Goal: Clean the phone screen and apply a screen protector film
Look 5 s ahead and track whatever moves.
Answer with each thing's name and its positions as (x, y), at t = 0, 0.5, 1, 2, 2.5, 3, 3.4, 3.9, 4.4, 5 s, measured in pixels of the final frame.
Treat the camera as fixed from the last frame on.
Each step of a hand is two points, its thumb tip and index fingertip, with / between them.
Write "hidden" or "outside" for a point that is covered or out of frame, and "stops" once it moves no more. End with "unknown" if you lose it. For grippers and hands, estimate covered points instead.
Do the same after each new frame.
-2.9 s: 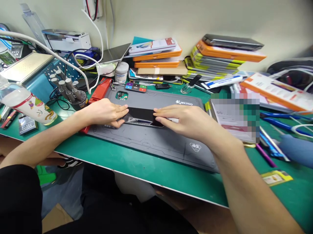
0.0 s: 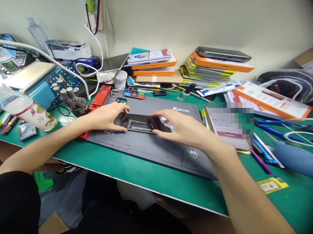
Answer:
left hand: (125, 130)/(128, 113) (125, 129)/(130, 111) (125, 130)/(130, 111) (124, 130)/(131, 110) (125, 119)/(128, 110) (125, 122)/(128, 111) (126, 122)/(128, 111) (125, 122)/(128, 111) (125, 122)/(128, 112) (126, 130)/(131, 112)

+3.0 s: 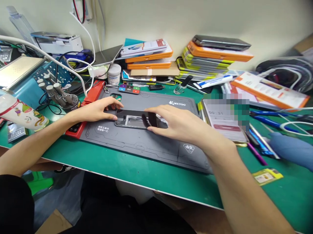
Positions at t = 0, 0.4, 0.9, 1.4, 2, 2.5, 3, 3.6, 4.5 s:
left hand: (119, 119)/(122, 108) (120, 119)/(122, 108) (119, 119)/(122, 108) (119, 119)/(123, 108) (120, 127)/(126, 108) (120, 127)/(129, 103) (122, 128)/(125, 110) stops
right hand: (150, 126)/(144, 113) (150, 126)/(145, 112) (150, 126)/(145, 111) (151, 126)/(146, 111) (149, 129)/(144, 113) (149, 130)/(144, 106) (148, 131)/(143, 110) (140, 128)/(143, 110) (124, 121)/(128, 100)

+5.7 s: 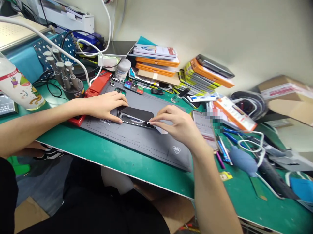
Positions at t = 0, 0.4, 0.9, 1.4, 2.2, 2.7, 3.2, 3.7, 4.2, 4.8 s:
white cleaning wipe: (161, 127) (147, 124) (140, 119) (159, 127) (154, 125) (152, 124) (126, 113) (155, 124) (134, 112) (153, 119)
right hand: (152, 121)/(150, 123) (148, 123)/(145, 124) (143, 126)/(138, 127) (159, 120)/(155, 127) (152, 120)/(151, 128) (152, 117)/(148, 124) (121, 126)/(116, 114) (160, 117)/(155, 123) (128, 122)/(122, 112) (152, 114)/(146, 120)

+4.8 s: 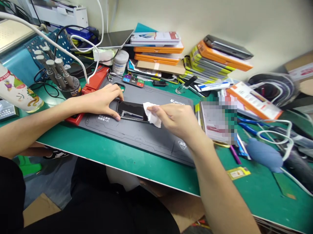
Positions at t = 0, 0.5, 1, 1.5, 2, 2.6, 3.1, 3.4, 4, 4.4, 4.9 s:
black smartphone: (137, 112) (137, 112) (137, 112) (137, 112) (137, 112) (137, 112) (137, 112) (141, 106) (138, 110) stops
white cleaning wipe: (153, 114) (155, 113) (153, 111) (156, 112) (141, 107) (152, 112) (168, 117) (168, 113) (162, 113) (159, 113) (158, 118)
left hand: (123, 119)/(122, 103) (123, 119)/(122, 102) (123, 119)/(123, 103) (123, 119)/(122, 103) (123, 119)/(123, 103) (122, 119)/(123, 103) (121, 117)/(127, 99) (122, 105)/(124, 96) (121, 113)/(123, 108) (119, 116)/(121, 110) (123, 105)/(122, 109)
right hand: (152, 108)/(147, 116) (157, 105)/(150, 114) (153, 106)/(147, 114) (160, 105)/(155, 113) (138, 113)/(130, 107) (155, 104)/(148, 112) (163, 111)/(158, 106) (168, 105)/(160, 104) (159, 109)/(157, 107) (160, 111)/(155, 115) (159, 116)/(156, 124)

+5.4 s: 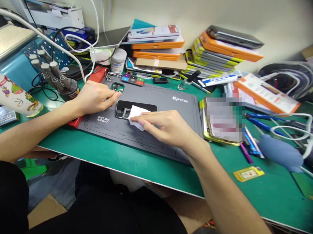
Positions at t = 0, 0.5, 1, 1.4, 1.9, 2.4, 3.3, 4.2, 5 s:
white cleaning wipe: (138, 117) (149, 119) (160, 119) (160, 120) (153, 109) (142, 109) (136, 114) (135, 106) (132, 105)
left hand: (119, 96)/(108, 107) (118, 96)/(115, 97) (116, 93)/(118, 91) (116, 94)/(117, 92) (113, 96)/(114, 97) (112, 94)/(113, 96) (114, 94)/(116, 94) (112, 99)/(107, 103) (113, 98)/(111, 102)
right hand: (140, 123)/(130, 126) (153, 115)/(147, 125) (164, 111)/(158, 121) (163, 114)/(158, 124) (154, 108)/(148, 107) (138, 121)/(135, 107) (134, 120)/(128, 111) (134, 117)/(126, 110) (126, 123)/(121, 109)

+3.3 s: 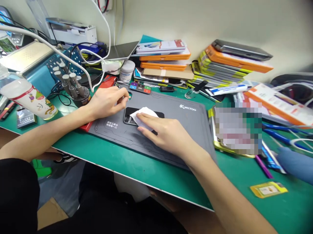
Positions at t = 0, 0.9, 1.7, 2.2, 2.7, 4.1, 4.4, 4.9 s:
white cleaning wipe: (144, 118) (144, 111) (140, 110) (141, 111) (131, 117) (167, 119) (169, 116) (180, 113)
left hand: (123, 98)/(125, 99) (121, 103)/(116, 107) (122, 102)/(120, 106) (124, 101)/(127, 101) (123, 98)/(127, 99) (129, 114)/(129, 108) (127, 118)/(131, 113) (124, 118)/(131, 114)
right hand: (142, 125)/(136, 115) (142, 121)/(134, 114) (134, 127)/(129, 113) (133, 127)/(128, 114) (126, 135)/(121, 118) (169, 104)/(160, 117) (167, 110)/(160, 106) (171, 108)/(160, 102)

